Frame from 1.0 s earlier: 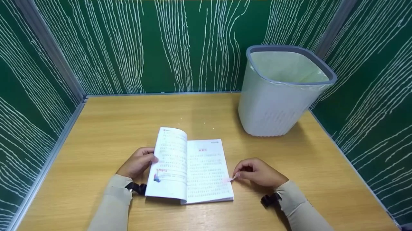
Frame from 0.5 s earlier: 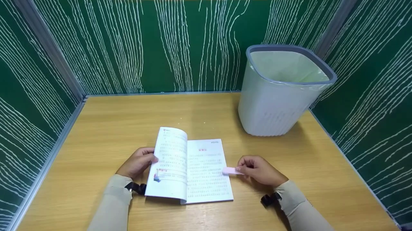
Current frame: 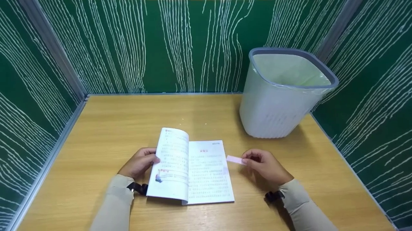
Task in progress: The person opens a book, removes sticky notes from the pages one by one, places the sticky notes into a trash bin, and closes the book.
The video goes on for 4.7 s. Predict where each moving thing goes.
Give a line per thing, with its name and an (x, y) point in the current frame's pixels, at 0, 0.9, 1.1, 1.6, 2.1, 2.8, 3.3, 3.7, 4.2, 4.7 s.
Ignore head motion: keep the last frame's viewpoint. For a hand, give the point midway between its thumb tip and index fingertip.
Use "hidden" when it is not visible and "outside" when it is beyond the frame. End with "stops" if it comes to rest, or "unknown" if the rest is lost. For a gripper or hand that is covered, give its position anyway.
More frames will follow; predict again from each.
paperback book with teal cover: (189, 169) (189, 170) (189, 170) (189, 170) (189, 170) (190, 170) (191, 170) (204, 169) (207, 172) (206, 171)
pink sticky note: (235, 160) (257, 108) (259, 100) (273, 80) (284, 72) hidden hidden hidden hidden hidden
left hand: (172, 156) (172, 155) (173, 155) (173, 155) (173, 155) (173, 155) (176, 154) (203, 152) (226, 161) (213, 173)
right hand: (250, 159) (276, 114) (279, 107) (292, 87) (302, 78) (311, 70) (310, 78) (262, 138) (234, 154) (233, 162)

